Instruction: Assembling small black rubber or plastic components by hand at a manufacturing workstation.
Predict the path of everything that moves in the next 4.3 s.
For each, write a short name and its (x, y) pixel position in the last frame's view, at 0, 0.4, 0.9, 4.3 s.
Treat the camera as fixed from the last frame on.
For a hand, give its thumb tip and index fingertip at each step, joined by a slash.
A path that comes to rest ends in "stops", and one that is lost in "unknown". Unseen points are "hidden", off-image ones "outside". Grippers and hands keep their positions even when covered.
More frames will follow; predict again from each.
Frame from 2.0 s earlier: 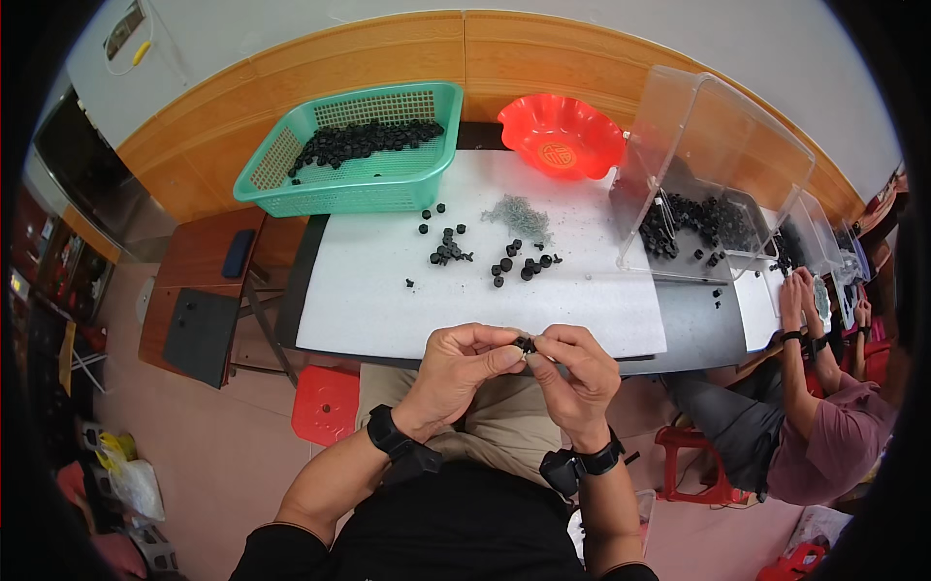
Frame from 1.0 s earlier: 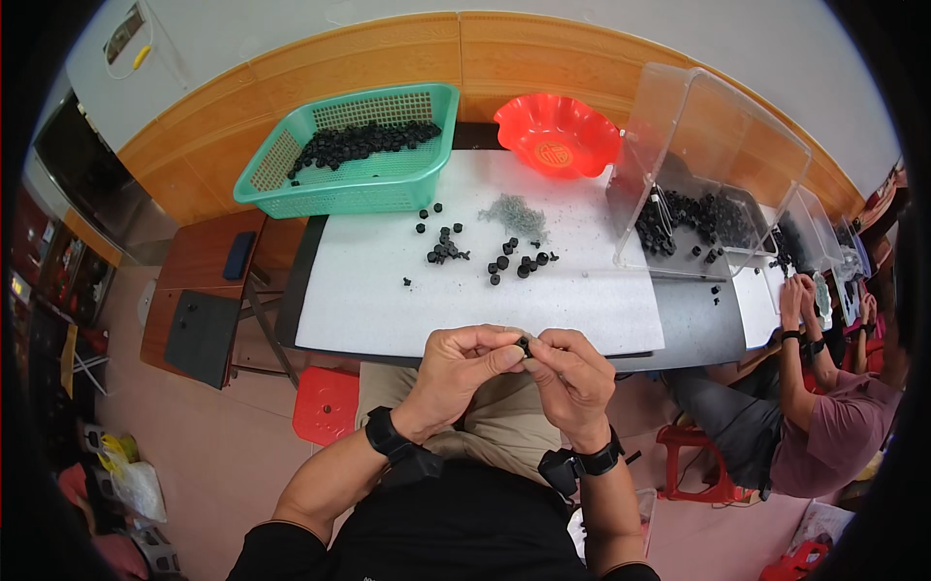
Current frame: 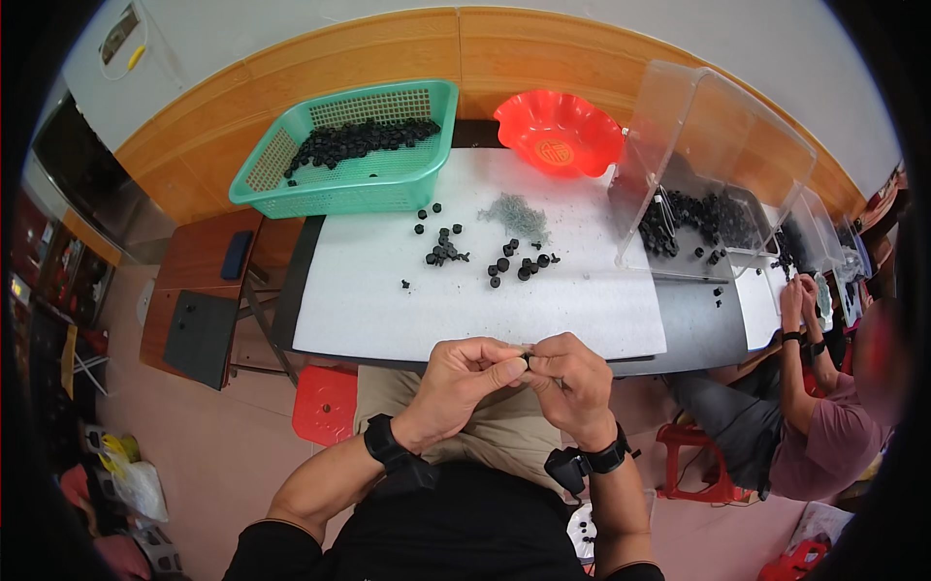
small black plastic assembly: (525, 357) (517, 365) (512, 373) hidden
left hand: (515, 364)/(526, 356) (506, 369)/(509, 363) (499, 375)/(496, 358) (455, 332)/(455, 324)
right hand: (519, 368)/(534, 363) (513, 376)/(518, 353) (502, 388)/(499, 366) (571, 268)/(571, 251)

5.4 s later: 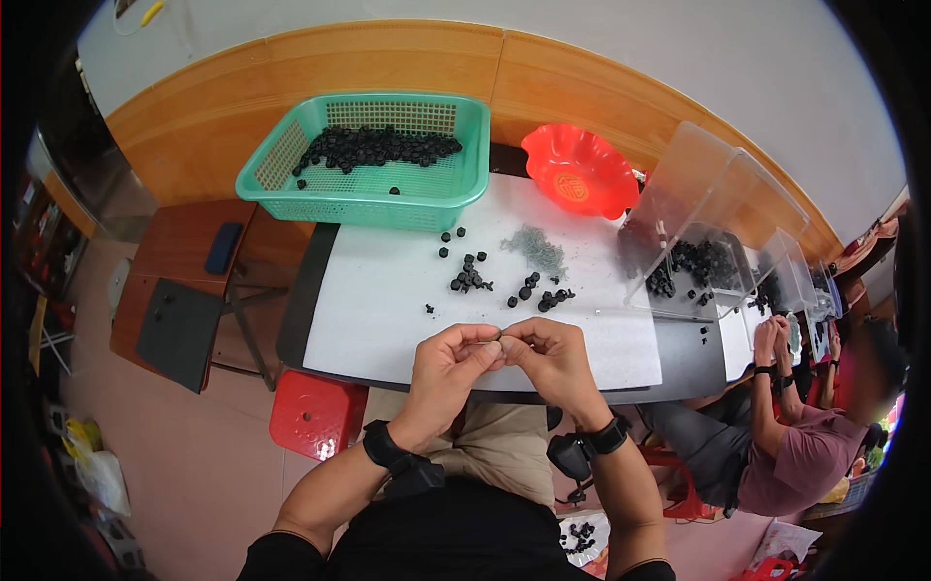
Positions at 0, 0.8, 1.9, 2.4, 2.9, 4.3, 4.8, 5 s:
small black plastic insert: (500, 336) (506, 349) (505, 349) (501, 342) (502, 353) (513, 363) (521, 365) (524, 366)
left hand: (496, 347)/(498, 333) (508, 358)/(509, 347) (504, 358)/(505, 347) (496, 352)/(498, 336) (493, 360)/(499, 344) (503, 370)/(506, 357) (512, 368)/(516, 358) (512, 364)/(517, 358)
right hand: (504, 342)/(501, 341) (573, 289)/(575, 277) (576, 282)/(575, 266) (564, 310)/(562, 303) (520, 362)/(519, 351) (525, 371)/(519, 357) (518, 379)/(517, 348) (520, 377)/(519, 347)

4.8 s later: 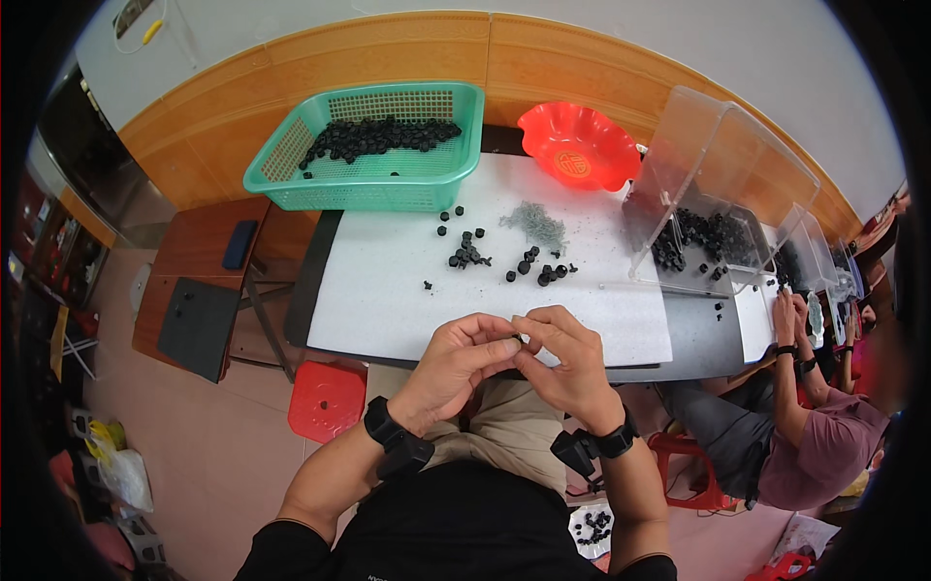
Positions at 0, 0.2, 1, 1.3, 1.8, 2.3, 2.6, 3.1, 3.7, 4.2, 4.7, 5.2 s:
small black plastic insert: (519, 338) (522, 340) (523, 329) (524, 325) (526, 330) (550, 328) (569, 329) (583, 323) (584, 324) (565, 323) (560, 321) (550, 322)
round black cap: hidden hidden (519, 326) (519, 323) (520, 329) hidden hidden hidden (535, 277) stops
round black cap: (543, 279) (543, 279) (543, 279) (543, 279) (543, 279) (543, 279) (543, 279) (544, 280) (543, 298) (534, 315) (538, 319) (530, 312)
tiny metal spring: hidden hidden hidden hidden hidden (541, 322) (561, 324) (575, 317) (576, 319) (557, 321) (551, 320) (540, 322)
left hand: (510, 341)/(515, 331) (509, 338)/(515, 332) (499, 327)/(511, 318) (504, 322)/(513, 313) (506, 328)/(513, 316) (513, 318)/(510, 302) (496, 290)/(492, 271) (534, 292)/(536, 275) (541, 308)/(542, 290) (535, 327)/(534, 311) (532, 326)/(537, 311) (519, 319)/(526, 303)
right hand: (518, 354)/(513, 321) (519, 351)/(515, 319) (520, 343)/(529, 312) (523, 338)/(527, 322) (522, 339)/(530, 322) (545, 338)/(551, 321) (564, 336)/(569, 322) (582, 330)/(581, 316) (580, 331)/(583, 318) (562, 333)/(566, 317) (557, 333)/(560, 318) (546, 334)/(551, 316)

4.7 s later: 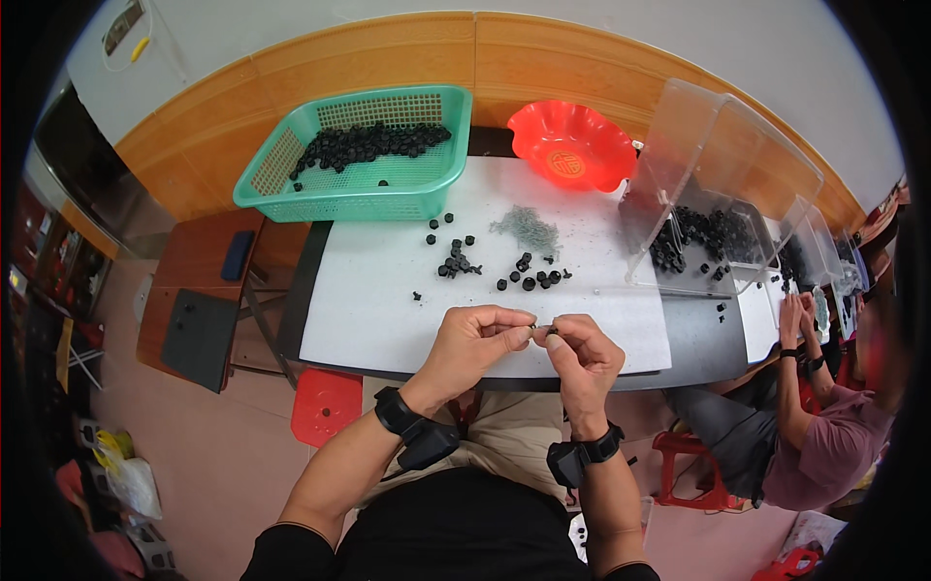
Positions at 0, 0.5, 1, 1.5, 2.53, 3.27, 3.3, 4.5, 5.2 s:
small black plastic insert: (553, 330) (541, 331) (540, 333) (538, 332) (519, 335) (521, 335) (521, 335) (525, 342) (521, 343)
round black cap: (529, 328) (519, 322) (511, 322) (508, 323) (513, 330) (516, 332) (516, 332) (524, 339) (519, 341)
left hand: (524, 335)/(529, 319) (509, 329)/(517, 312) (500, 330)/(509, 307) (492, 323)/(507, 308) (495, 331)/(506, 319) (500, 334)/(508, 323) (501, 335)/(509, 324) (508, 344)/(516, 332) (505, 345)/(514, 332)
right hand: (549, 342)/(552, 327) (538, 344)/(542, 325) (535, 342)/(540, 324) (535, 343)/(540, 324) (519, 346)/(520, 325) (519, 348)/(525, 330) (519, 348)/(525, 329) (523, 352)/(531, 338) (519, 353)/(527, 340)

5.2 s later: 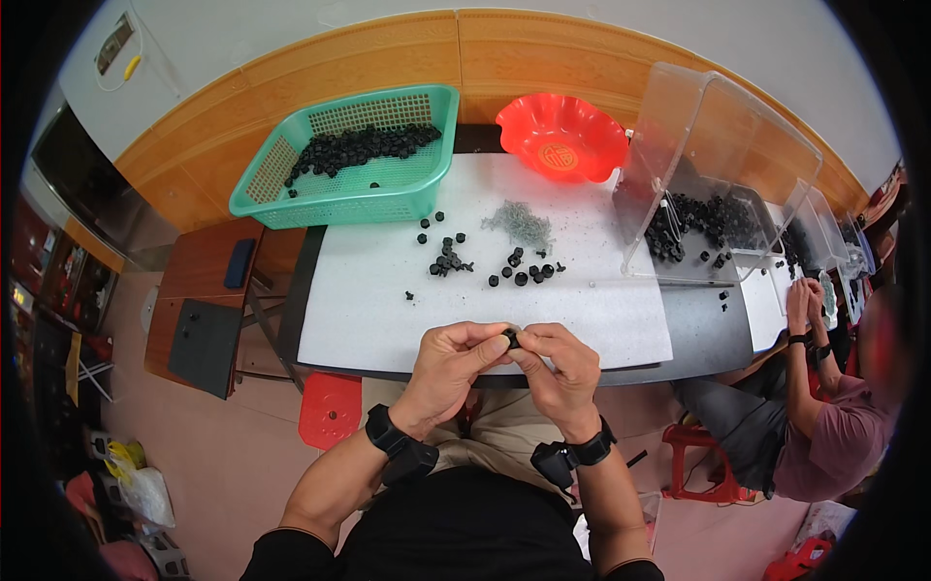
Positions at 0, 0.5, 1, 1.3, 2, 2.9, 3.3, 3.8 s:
left hand: (498, 342)/(507, 329) (501, 347)/(511, 333) (503, 351)/(513, 342) (507, 352)/(513, 343) (504, 349)/(513, 343) (502, 358)/(509, 347) (505, 358)/(516, 347) (508, 366)/(514, 352)
right hand: (513, 350)/(519, 336) (515, 353)/(521, 337) (518, 360)/(519, 343) (517, 359)/(524, 345) (514, 354)/(524, 347) (515, 365)/(522, 349) (516, 366)/(525, 352) (522, 365)/(527, 356)

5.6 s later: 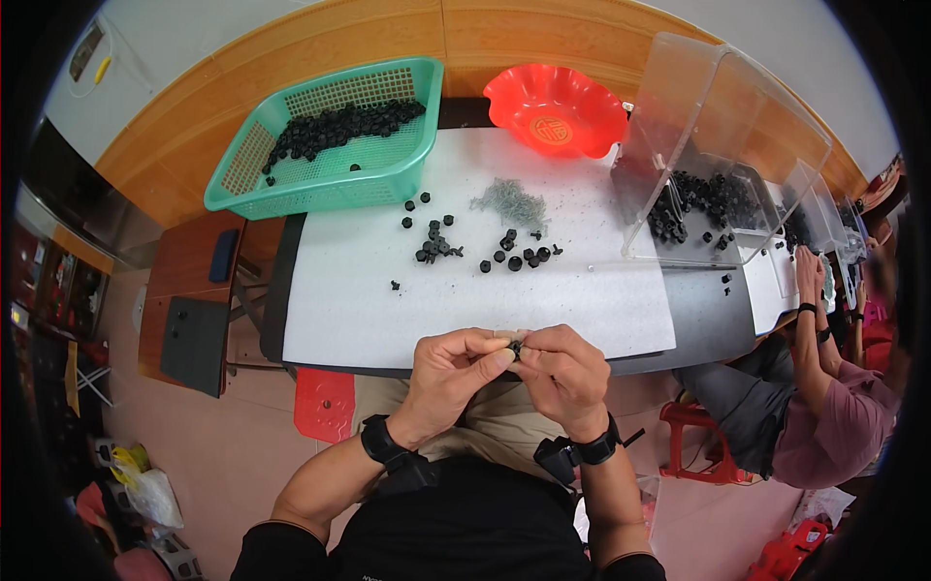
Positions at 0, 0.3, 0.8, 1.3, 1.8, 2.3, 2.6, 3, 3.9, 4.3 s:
small black plastic insert: (516, 347) (517, 345) (514, 352) (516, 368) (507, 367) (441, 167) hidden hidden hidden hidden
round black cap: (515, 347) (515, 345) (513, 352) (514, 368) (506, 367) (439, 166) hidden hidden hidden hidden
small black plastic piece: hidden hidden hidden hidden hidden hidden hidden hidden (674, 241) (670, 260)
left hand: (504, 356)/(511, 346) (505, 355)/(511, 346) (499, 356)/(501, 349) (502, 369)/(488, 357) (491, 367)/(479, 356) (461, 344)/(458, 341) (459, 345)/(455, 343) (472, 357)/(465, 352) (490, 352)/(481, 348) (495, 350)/(490, 345)
right hand: (512, 356)/(528, 353) (507, 356)/(524, 355) (505, 365)/(510, 333) (508, 374)/(501, 355) (494, 377)/(493, 358) (434, 186)/(444, 155) (468, 197)/(473, 172) (645, 279)/(650, 270) (679, 244)/(679, 235) (672, 269)/(677, 258)

